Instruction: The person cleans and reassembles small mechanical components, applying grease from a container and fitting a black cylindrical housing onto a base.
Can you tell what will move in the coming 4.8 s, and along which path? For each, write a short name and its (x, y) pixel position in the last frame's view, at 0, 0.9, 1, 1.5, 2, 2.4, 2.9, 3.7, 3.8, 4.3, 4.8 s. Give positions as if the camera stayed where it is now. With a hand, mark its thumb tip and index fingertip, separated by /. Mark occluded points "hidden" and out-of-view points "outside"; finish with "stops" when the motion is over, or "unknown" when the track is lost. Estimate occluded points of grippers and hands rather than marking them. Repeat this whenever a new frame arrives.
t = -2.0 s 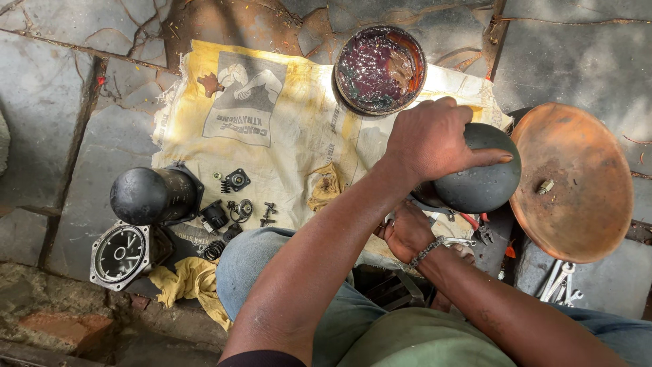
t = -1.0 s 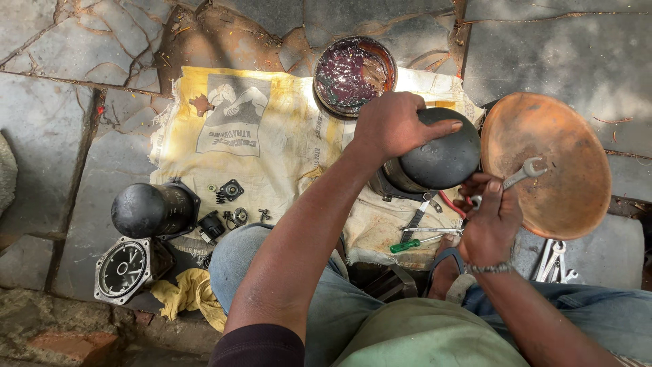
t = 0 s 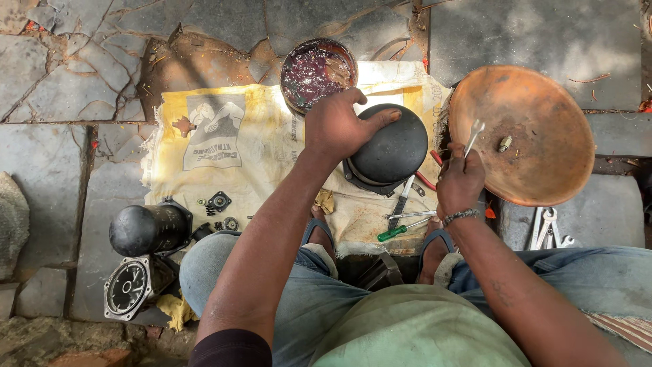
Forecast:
black domed cylindrical housing on flanged base: (387, 148) (406, 138) (407, 136) (409, 136) (409, 137) (408, 132) (410, 137) stops
silver open-ended wrench: (470, 146) (380, 209) (379, 205) (316, 189) (331, 194) (344, 198) (360, 204) (357, 206) (357, 206) (355, 208) (344, 217)
left hand: (398, 118)/(363, 104) (434, 114)/(406, 92) (433, 114)/(407, 92) (437, 112)/(410, 98) (436, 111)/(409, 99) (433, 107)/(408, 97) (432, 110)/(407, 105) (432, 107)/(407, 103) (432, 106)/(407, 102) (431, 114)/(399, 100) (424, 109)/(394, 100)
right hand: (456, 149)/(447, 148) (371, 194)/(365, 206) (373, 193)/(368, 205) (321, 173)/(315, 190) (369, 199)/(366, 211) (339, 183)/(332, 190) (346, 192)/(349, 202) (322, 207)/(321, 205) (329, 205)/(338, 212) (355, 193)/(349, 206) (338, 203)/(334, 213)

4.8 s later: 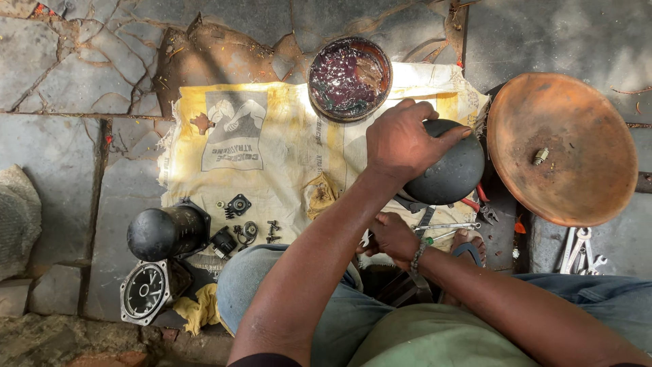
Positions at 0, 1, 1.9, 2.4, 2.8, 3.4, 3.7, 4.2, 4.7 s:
silver open-ended wrench: (367, 238) (384, 227) (397, 208) hidden hidden hidden hidden hidden hidden
right hand: (361, 223)/(356, 233) (379, 213)/(376, 229) (396, 207)/(390, 228) (347, 203)/(344, 202) (389, 217)/(388, 238) (393, 209)/(387, 222) (369, 198)/(365, 206) (379, 212)/(374, 226) (338, 196)/(334, 206)

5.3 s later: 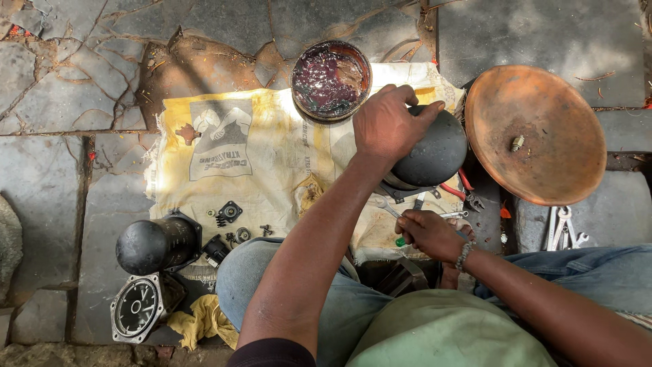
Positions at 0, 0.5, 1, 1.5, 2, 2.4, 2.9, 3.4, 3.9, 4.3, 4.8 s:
black domed cylindrical housing on flanged base: (426, 151) (415, 156) (413, 157) (410, 158) (409, 158) (411, 159) (407, 163) (426, 157) (419, 153) (421, 153) (427, 155)
silver open-ended wrench: (395, 214) (465, 163) (451, 156) (450, 158) (449, 158) (453, 157) (445, 158) (438, 201) (402, 209) hidden hidden
left hand: (441, 109)/(412, 105) (367, 120)/(366, 124) (404, 206)/(384, 204) (396, 204)/(388, 204) (394, 204)/(385, 201) (394, 206)/(386, 201) (393, 208)/(388, 205) (406, 129)/(384, 122) (452, 128)/(420, 116) (453, 132)/(425, 123) (454, 130)/(427, 120)
right hand: (400, 220)/(402, 235) (476, 175)/(472, 179) (463, 167)/(455, 155) (462, 169)/(451, 156) (461, 170)/(451, 156) (462, 170)/(451, 158) (456, 172)/(445, 158) (446, 207)/(435, 217) (410, 213)/(403, 217) (370, 214)/(365, 217) (371, 233)/(369, 232)

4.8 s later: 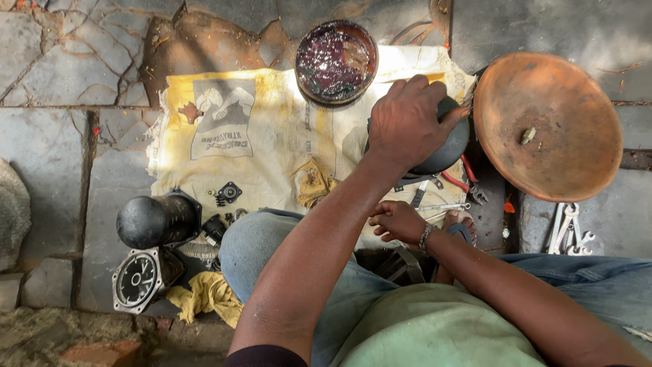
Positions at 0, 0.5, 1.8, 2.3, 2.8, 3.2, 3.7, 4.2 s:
black domed cylindrical housing on flanged base: (433, 141) (442, 131) (440, 134) stops
silver open-ended wrench: hidden hidden (404, 207) (421, 196) (400, 214) (424, 206) (406, 211) (422, 189)
left hand: (463, 115)/(435, 104) (473, 114)/(449, 103) stops
right hand: (373, 220)/(371, 219) (363, 214)/(361, 209) (403, 207)/(399, 210) (424, 199)/(421, 207) (398, 195)/(392, 211) (417, 191)/(415, 211) (406, 191)/(397, 211) (414, 192)/(427, 216)

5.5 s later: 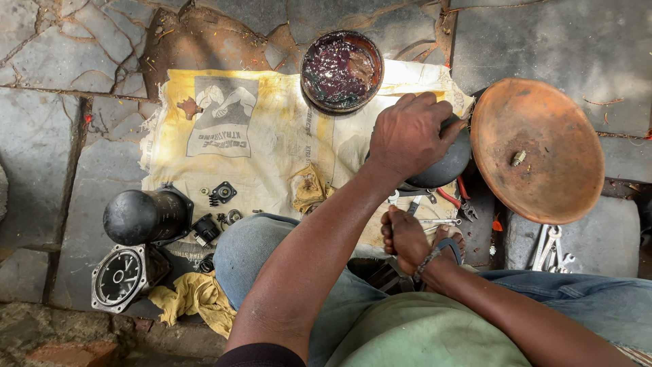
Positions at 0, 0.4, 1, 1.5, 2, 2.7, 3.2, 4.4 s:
silver open-ended wrench: (393, 208) (408, 210) (390, 229) (397, 207) (392, 210) (402, 204) (388, 226) (394, 213)
right hand: (392, 208)/(386, 224) (411, 213)/(409, 226) (387, 220)/(381, 233) (399, 213)/(398, 223) (393, 205)/(387, 218) (402, 207)/(407, 211) (388, 208)/(380, 220) (388, 211)/(389, 228)

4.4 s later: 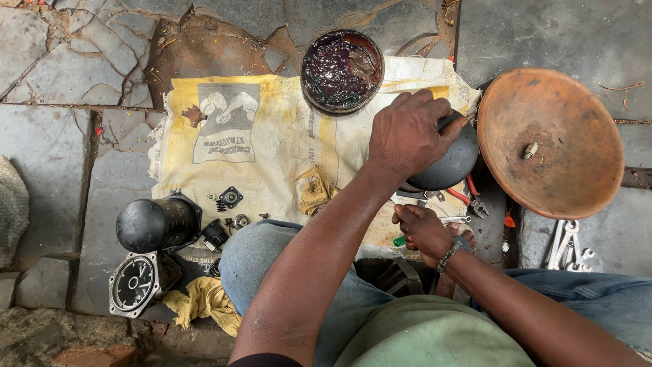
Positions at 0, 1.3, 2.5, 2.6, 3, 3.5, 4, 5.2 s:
silver open-ended wrench: (401, 209) (368, 228) (380, 233) (392, 214) (401, 207) (379, 223) (445, 213) (454, 182)
left hand: (464, 125)/(440, 122) (460, 127)/(442, 124) (459, 124)/(442, 119) (459, 124)/(442, 120) (461, 122)/(442, 120) (456, 124)/(443, 124) (460, 121)/(432, 118) (442, 114)/(427, 114)
right hand: (395, 207)/(397, 224) (369, 208)/(361, 216) (367, 222)/(363, 239) (387, 222)/(384, 232) (406, 210)/(406, 227) (372, 202)/(361, 208) (450, 216)/(445, 229) (461, 173)/(464, 183)

